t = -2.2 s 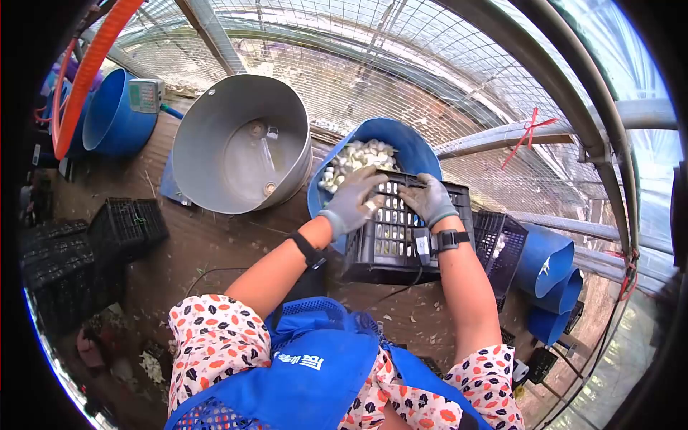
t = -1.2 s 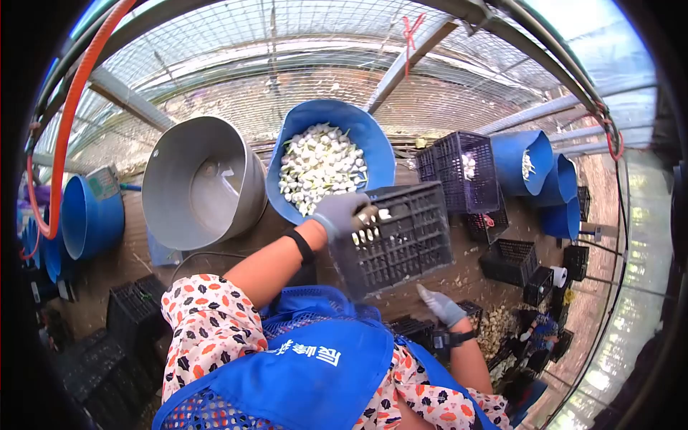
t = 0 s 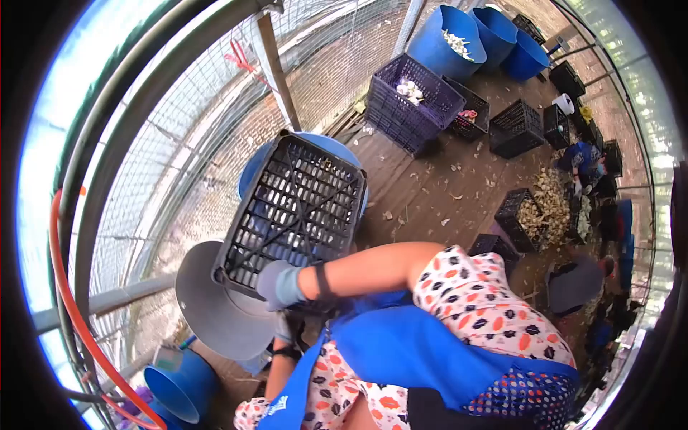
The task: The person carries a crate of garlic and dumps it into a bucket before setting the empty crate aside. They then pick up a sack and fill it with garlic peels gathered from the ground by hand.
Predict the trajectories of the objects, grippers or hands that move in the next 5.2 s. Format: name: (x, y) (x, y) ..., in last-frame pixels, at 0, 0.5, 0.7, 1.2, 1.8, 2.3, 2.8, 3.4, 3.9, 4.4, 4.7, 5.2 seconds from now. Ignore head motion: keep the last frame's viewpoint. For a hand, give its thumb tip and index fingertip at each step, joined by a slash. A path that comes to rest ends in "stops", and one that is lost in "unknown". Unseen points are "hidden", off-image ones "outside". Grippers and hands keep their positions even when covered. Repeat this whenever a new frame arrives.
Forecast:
black plastic crate: (292, 218) (242, 189) (249, 178) (357, 182) (437, 231) (443, 176) (424, 207) (420, 221) (437, 233) (456, 233) (495, 263) (493, 290)
left hand: (288, 313)/(282, 301) (261, 291)/(256, 279) (255, 278)/(251, 264) (362, 219)/(369, 203) (503, 263)/(506, 263) (503, 190)/(499, 187) (464, 245)/(460, 243) (471, 257)/(470, 258) (488, 295)/(484, 293) (487, 325)/(484, 324) (499, 340)/(498, 336) (484, 358)/(482, 353)
right hand: (271, 305)/(274, 293) (244, 303)/(245, 285) (269, 265)/(271, 248) (446, 232)/(445, 234) (514, 314)/(504, 312) (576, 386)/(577, 377) (420, 395)/(411, 394) (439, 396)/(431, 393) (427, 408)/(421, 405) (427, 420)/(423, 417) (405, 421)/(400, 416) (369, 417)/(366, 410)

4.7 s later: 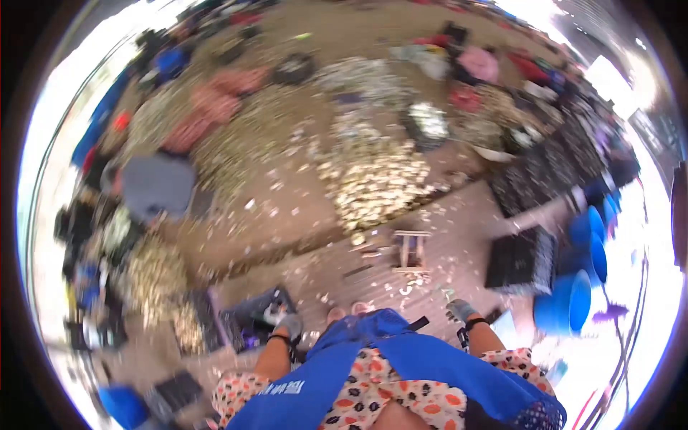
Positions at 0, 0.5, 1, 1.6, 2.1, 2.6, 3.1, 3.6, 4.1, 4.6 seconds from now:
black plastic crate: (247, 328) (275, 304) hidden hidden hidden (299, 387) stops
left hand: (299, 324)/(297, 324) (320, 298)/(318, 297) (431, 275)/(433, 269) (442, 255)/(437, 254) (482, 204)/(480, 207) (479, 175)/(474, 179) (460, 159)/(458, 159) (450, 128)/(448, 129) (460, 122)/(457, 125) (442, 131)/(440, 136)
right hand: (447, 306)/(446, 309) (469, 333)/(464, 337) (513, 327)/(514, 325) (529, 291)/(527, 293) (542, 215)/(540, 220) (519, 146)/(518, 150) (488, 108)/(487, 111) (467, 87)/(465, 89) (438, 89)/(438, 90) (417, 105)/(414, 105)

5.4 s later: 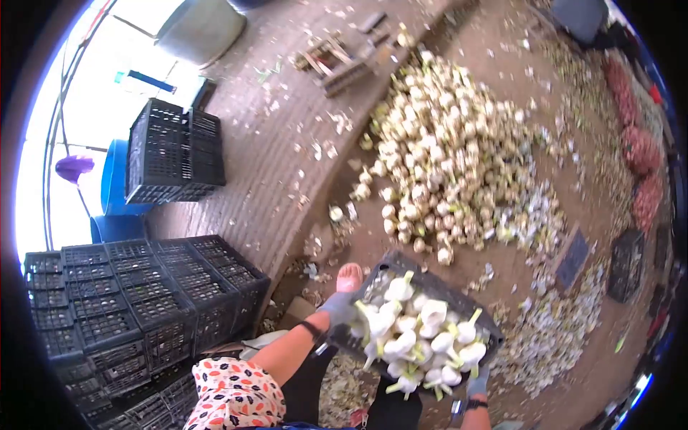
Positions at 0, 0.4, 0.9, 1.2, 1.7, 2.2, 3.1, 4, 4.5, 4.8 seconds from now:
black plastic crate: (415, 328) (311, 303) (98, 87) (118, 36) outside outside outside outside outside outside
left hand: (357, 313)/(361, 298) (173, 296)/(180, 270) (56, 174)/(61, 153) (65, 125)/(73, 111) (101, 39)/(107, 37) outside (176, 12)/(180, 12) (133, 8)/(135, 10) outside outside
right hand: (481, 358)/(478, 351) (503, 372)/(497, 341) unknown

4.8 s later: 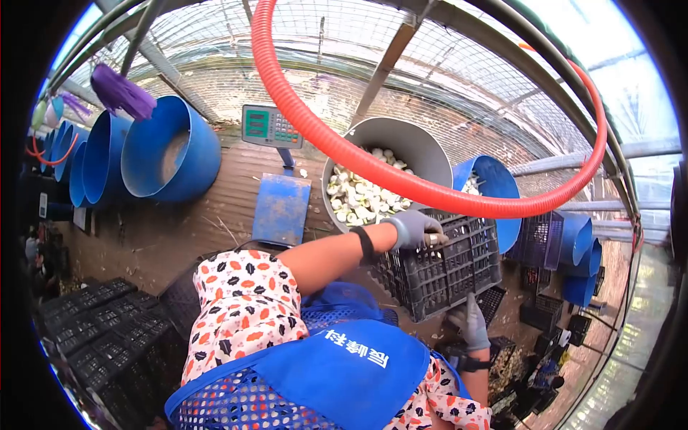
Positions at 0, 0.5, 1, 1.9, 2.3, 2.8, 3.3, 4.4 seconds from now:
black plastic crate: (441, 261) (388, 203) (398, 187) (431, 343) (380, 398) outside outside outside
left hand: (443, 242)/(438, 237) (345, 215)/(337, 179) (313, 245)/(325, 235) (394, 301)/(399, 302) (403, 370)/(401, 372) outside outside outside
right hand: (466, 296)/(455, 299) (422, 204)/(422, 195) (328, 229)/(337, 226) (419, 350)/(424, 346) (376, 406)/(374, 405) (277, 429)/(277, 427) outside outside

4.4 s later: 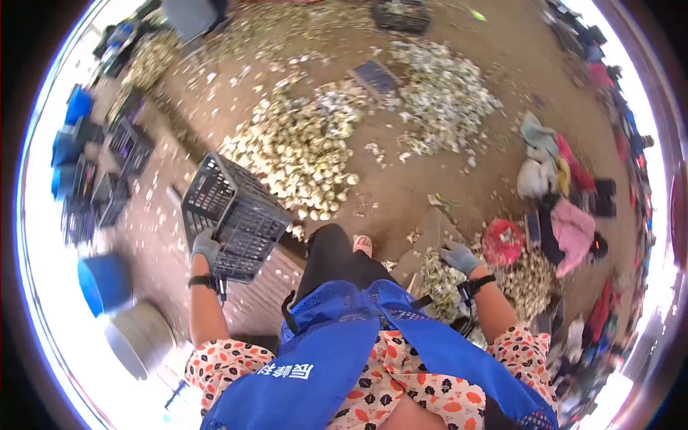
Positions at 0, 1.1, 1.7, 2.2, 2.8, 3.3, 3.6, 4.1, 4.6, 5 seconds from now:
black plastic crate: (233, 217) (264, 292) hidden hidden hidden hidden hidden hidden hidden hidden
left hand: (214, 243)/(218, 233) (273, 296)/(273, 292) (344, 144)/(346, 147) (395, 82)/(392, 86) (405, 45)/(405, 50) (424, 34)/(424, 38) (438, 32)/(436, 35) (466, 23)/(464, 25) (456, 18)/(457, 21) (461, 10)/(462, 14)
right hand: (439, 255)/(440, 249) (429, 202)/(429, 201) (488, 158)/(486, 162) (498, 168)/(497, 174) (503, 113)/(503, 120) (511, 81)/(510, 85) (522, 83)/(521, 86) (513, 95)/(511, 98) (522, 71)/(520, 77) (528, 71)/(525, 73)

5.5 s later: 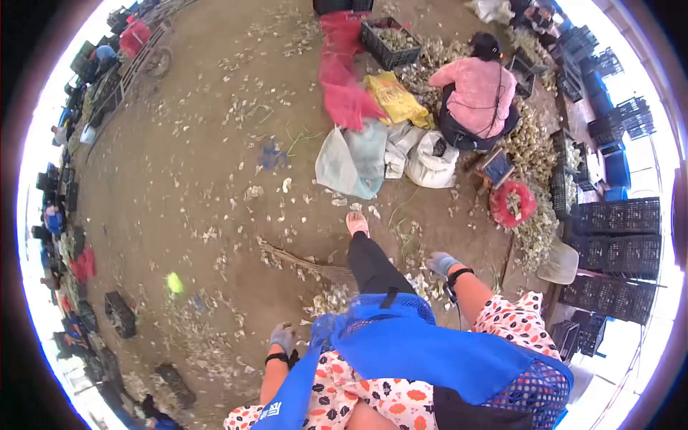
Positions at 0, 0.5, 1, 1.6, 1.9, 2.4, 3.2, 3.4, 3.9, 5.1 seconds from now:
white and pale green woven sack: (351, 159) (351, 159) (358, 152) (370, 137) (368, 137) (380, 127) (408, 173) (415, 171) (443, 182) (469, 259)
left hand: (290, 327)/(291, 322) (298, 187)/(300, 182) (348, 153)/(346, 151) (349, 159)/(356, 159) (348, 155)/(350, 154) (359, 159)/(363, 162) (376, 159)/(384, 146) (394, 152)/(396, 153) (431, 124)/(444, 137) (438, 197)/(473, 203)
right hand: (426, 264)/(429, 260) (419, 222)/(418, 222) (363, 235)/(358, 238) (363, 246)/(360, 249) (378, 215)/(371, 220) (384, 207)/(378, 211) (393, 198)/(392, 191) (405, 204)/(406, 194) (416, 272)/(424, 272) (467, 312)/(480, 291)

